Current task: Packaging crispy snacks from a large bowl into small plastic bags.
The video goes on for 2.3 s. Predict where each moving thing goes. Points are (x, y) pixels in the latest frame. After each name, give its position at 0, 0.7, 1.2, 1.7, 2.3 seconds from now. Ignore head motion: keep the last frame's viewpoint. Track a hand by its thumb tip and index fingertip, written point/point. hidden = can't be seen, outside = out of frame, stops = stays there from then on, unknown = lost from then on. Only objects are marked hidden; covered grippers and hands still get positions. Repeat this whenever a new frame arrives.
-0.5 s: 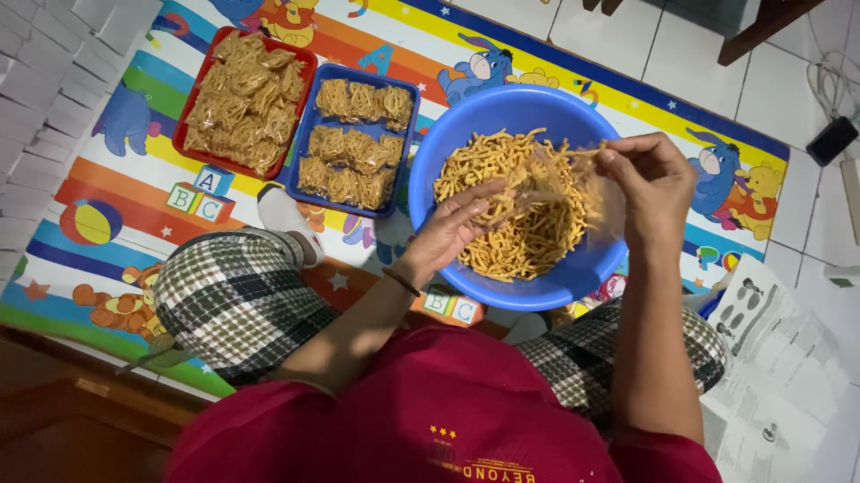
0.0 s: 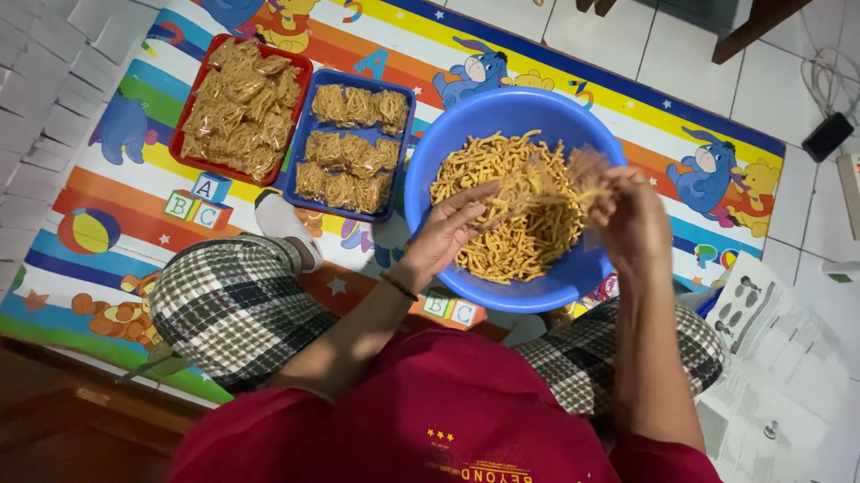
clear plastic bag with snack sticks: (540, 190) (550, 195) (558, 194) (542, 198) (533, 198)
right hand: (618, 181)/(609, 174) (634, 204)/(638, 205) (742, 260)/(758, 255) (592, 174)/(594, 167) (599, 158)/(599, 133)

